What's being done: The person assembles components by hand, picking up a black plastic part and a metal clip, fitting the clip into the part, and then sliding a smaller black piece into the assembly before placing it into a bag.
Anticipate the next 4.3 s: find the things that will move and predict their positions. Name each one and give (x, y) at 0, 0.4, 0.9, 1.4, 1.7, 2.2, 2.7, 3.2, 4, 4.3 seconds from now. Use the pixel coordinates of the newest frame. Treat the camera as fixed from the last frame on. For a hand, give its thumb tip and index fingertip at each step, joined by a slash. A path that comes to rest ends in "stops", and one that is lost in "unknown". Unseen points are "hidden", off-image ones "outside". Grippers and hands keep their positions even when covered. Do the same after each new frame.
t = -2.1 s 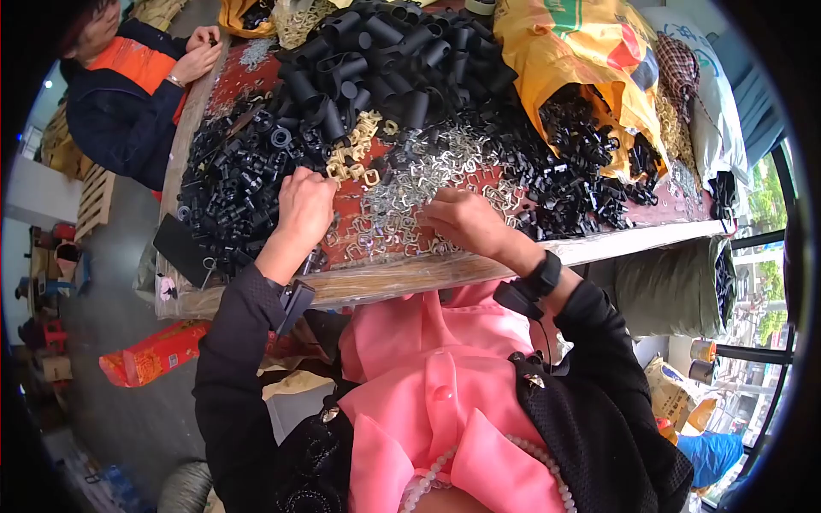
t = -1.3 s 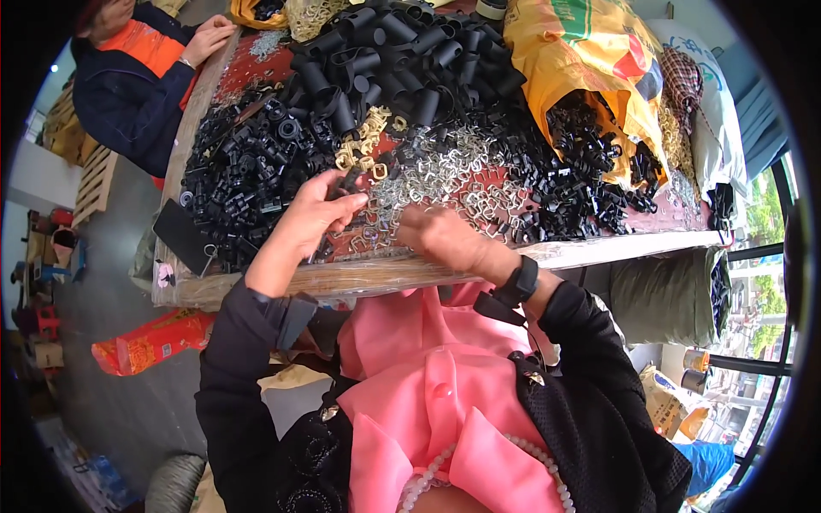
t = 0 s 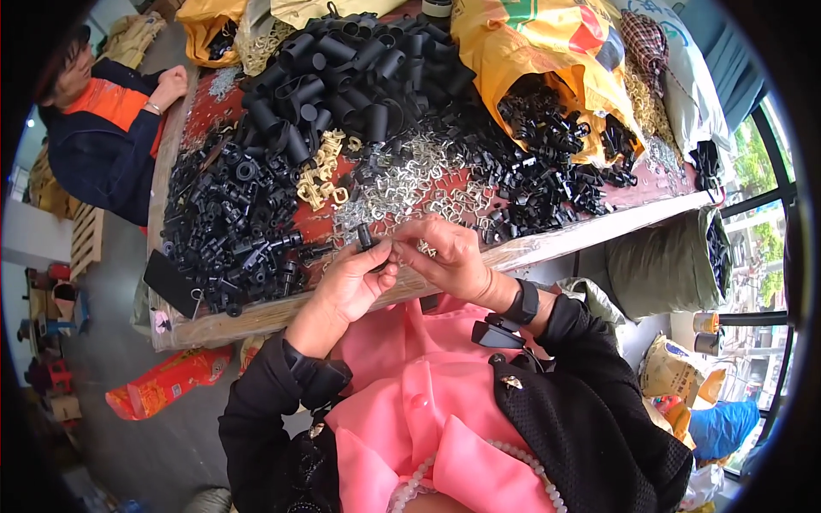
black plastic stem part: (366, 240) (370, 239) (392, 245) (405, 258) (406, 254) (403, 245) (381, 228) (384, 221) (390, 209) (389, 213)
small silver metal clips: (426, 248) (433, 249) (424, 253) (426, 263) (427, 268) (425, 257) hidden hidden hidden hidden
left hand: (383, 241)/(390, 240) (390, 244)/(393, 239) (374, 247)/(391, 239) (395, 268)/(412, 258) (396, 267)/(416, 257) (396, 253)/(408, 246) (368, 233)/(376, 230) (369, 227)/(378, 223) (375, 216)/(384, 214) (374, 218)/(382, 217)
right hand: (401, 247)/(403, 236) (407, 249)/(410, 241) (412, 261)/(412, 250) (413, 281)/(411, 274) (415, 279)/(413, 272) (412, 263)/(408, 255) (439, 206)/(439, 194) (427, 207)/(436, 224) (426, 217)/(428, 213) (429, 235)/(422, 225)

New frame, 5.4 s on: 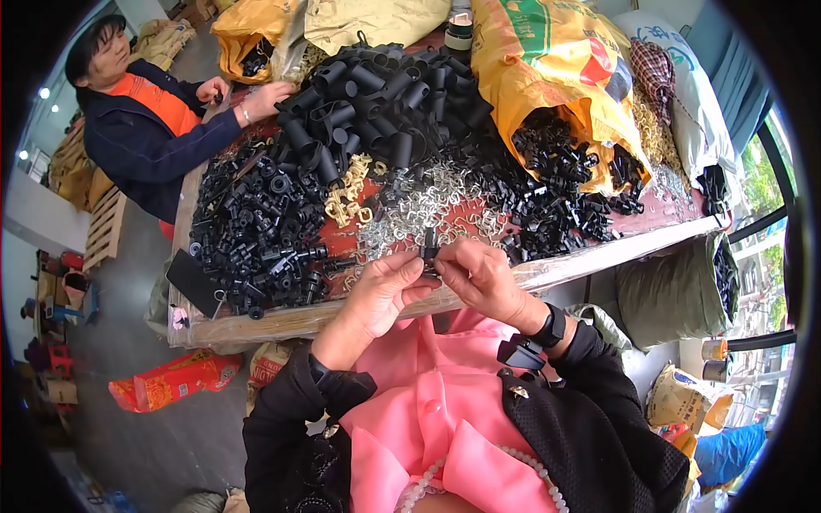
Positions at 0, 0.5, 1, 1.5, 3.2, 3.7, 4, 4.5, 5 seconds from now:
black plastic stem part: (430, 249) (433, 254) (431, 257) (440, 267) (381, 201) (393, 221) (412, 243) (424, 251) (427, 261)
beige plastic clip: hidden hidden hidden hidden hidden (413, 232) (434, 254) (429, 268) (434, 263)
left hand: (413, 264)/(428, 253) (420, 268)/(433, 259) (416, 263)/(429, 256) (426, 276)/(438, 271) (375, 216)/(374, 198) (376, 228)/(390, 225) (397, 249)/(410, 246) (412, 264)/(420, 256) (409, 264)/(419, 260)
right hand: (440, 267)/(447, 261) (447, 273)/(451, 271) (447, 271)/(450, 270) (451, 281)/(456, 281) (422, 278)/(428, 279) (417, 243)/(421, 229) (435, 266)/(437, 249) (438, 272)/(444, 268) (442, 265)/(447, 270)

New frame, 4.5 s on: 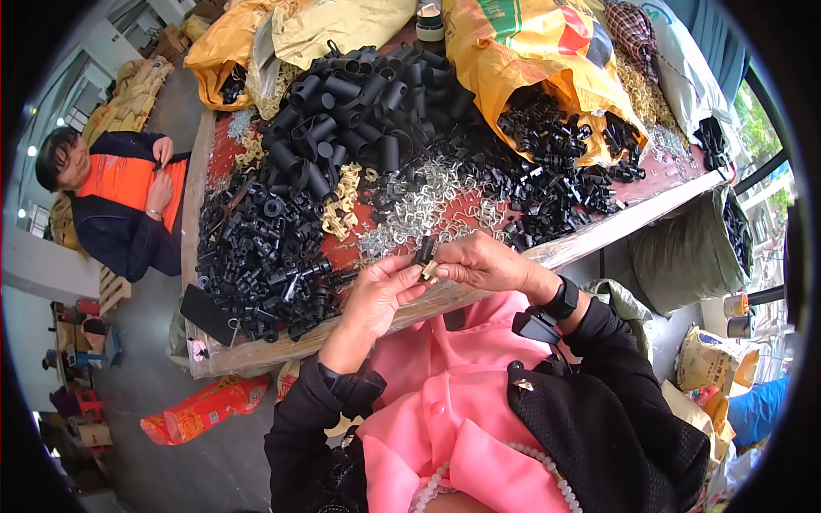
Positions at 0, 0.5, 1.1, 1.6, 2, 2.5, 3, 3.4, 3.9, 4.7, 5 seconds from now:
black plastic stem part: (423, 254) (426, 264) (429, 278) (434, 267) (414, 256) (430, 252) (434, 252) (439, 253) (438, 249) (377, 211) (373, 210)
beige plastic clip: (430, 271) (434, 265) (429, 274) (430, 279) (430, 272) (430, 264) (435, 264) (438, 266) (435, 258) (375, 222) (371, 222)
black tube handle with strap: (387, 154) (387, 154) (387, 154) (387, 154) (387, 154) (387, 154) (387, 154) (387, 154) (387, 154) (400, 171) (405, 177)
left hand: (413, 268)/(421, 259) (410, 269)/(419, 264) (413, 272)/(423, 273) (422, 276)/(427, 274) (415, 267)/(412, 258) (424, 264)/(428, 258) (426, 265)/(432, 258) (427, 268)/(435, 261) (429, 263)/(434, 257) (371, 220)/(377, 219) (366, 219)/(371, 216)
right hand: (439, 274)/(446, 268) (441, 267)/(448, 270) (438, 278)/(443, 265) (450, 279)/(461, 264) (500, 237)/(504, 224) (489, 245)/(489, 231) (467, 240)/(462, 240) (461, 257)/(454, 254) (446, 264)/(450, 245) (402, 158)/(396, 140) (420, 183)/(415, 159)

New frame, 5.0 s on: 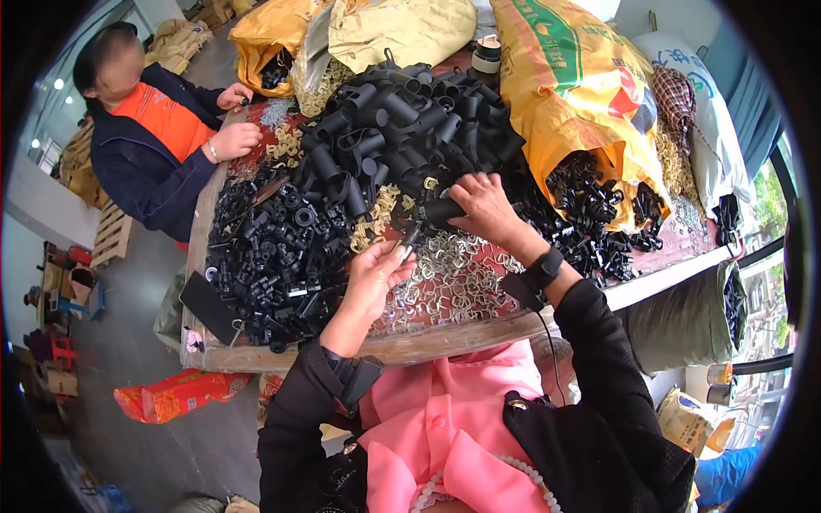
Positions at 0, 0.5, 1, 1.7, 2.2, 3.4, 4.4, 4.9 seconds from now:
black plastic stem part: (409, 240) (449, 272) (439, 295) (437, 303) (439, 314) hidden hidden hidden
black plastic stem part: hidden hidden hidden hidden hidden hidden (414, 314) (431, 302)
beige plastic clip: (404, 251) (439, 281) (436, 298) (437, 302) hidden hidden hidden hidden
black tube handle with strap: (444, 210) (502, 248) (473, 302) (470, 312) (464, 321) hidden hidden hidden
left hand: (401, 248)/(405, 244) (430, 278)/(436, 267) (437, 298)/(441, 286) (444, 309)/(445, 294) (453, 327)/(441, 282) (366, 313)/(368, 287) (422, 329)/(430, 307) (445, 318)/(447, 306)
right hand: (458, 220)/(459, 196) (506, 242)/(497, 229) (468, 318)/(459, 276) (469, 328)/(456, 292) (457, 343)/(457, 296) (590, 367)/(598, 357) (483, 273)/(479, 268) (496, 276)/(489, 262)

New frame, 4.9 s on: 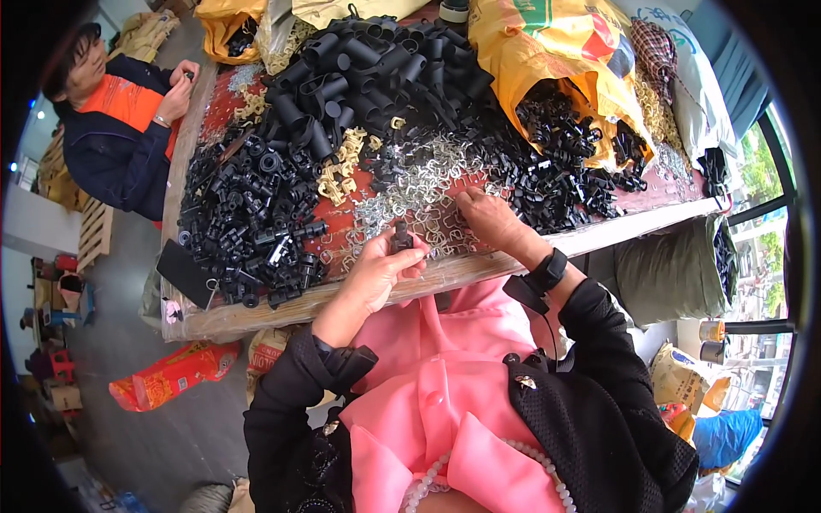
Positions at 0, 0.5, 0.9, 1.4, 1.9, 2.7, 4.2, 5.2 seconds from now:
black plastic stem part: (402, 239) (412, 247) (403, 240) (421, 231) (430, 250) (420, 243) (430, 233) (438, 240)
left hand: (418, 254)/(419, 242) (433, 247)/(428, 242) (425, 238)/(422, 240) (409, 237)/(427, 222) (423, 255)/(442, 244) (403, 249)/(420, 235) (413, 239)/(426, 227) (420, 251)/(430, 241)
right hand: (472, 214)/(463, 200) (437, 247)/(432, 250) (435, 240)/(428, 248) (444, 245)/(441, 237) (443, 263)/(441, 253) (482, 211)/(481, 197) (442, 241)/(442, 258) (451, 241)/(454, 237)

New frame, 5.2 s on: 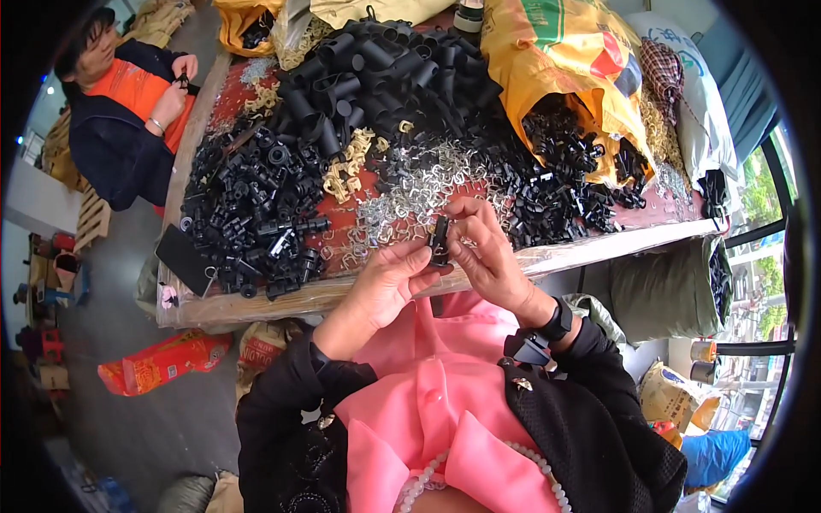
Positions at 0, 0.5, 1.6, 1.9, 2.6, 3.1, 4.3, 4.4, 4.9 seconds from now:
black plastic stem part: (439, 241) (437, 242) (426, 242) (423, 238) (395, 234) (345, 239) (404, 232) stops
small silver metal clips: (467, 241) (457, 233) (444, 237) (441, 239) hidden hidden hidden hidden hidden
left hand: (421, 250)/(431, 242) (428, 254)/(439, 246) (419, 252)/(431, 245) (416, 250)/(427, 239) (383, 245)/(393, 232) (336, 249)/(343, 240) (396, 245)/(406, 242) stops
right hand: (453, 242)/(455, 239) (450, 258)/(452, 250) (440, 267)/(438, 251) (436, 262)/(433, 250) (408, 244)/(411, 227) (359, 185)/(357, 175) (504, 210)/(513, 204) (512, 208)/(520, 204) (503, 208)/(510, 202)

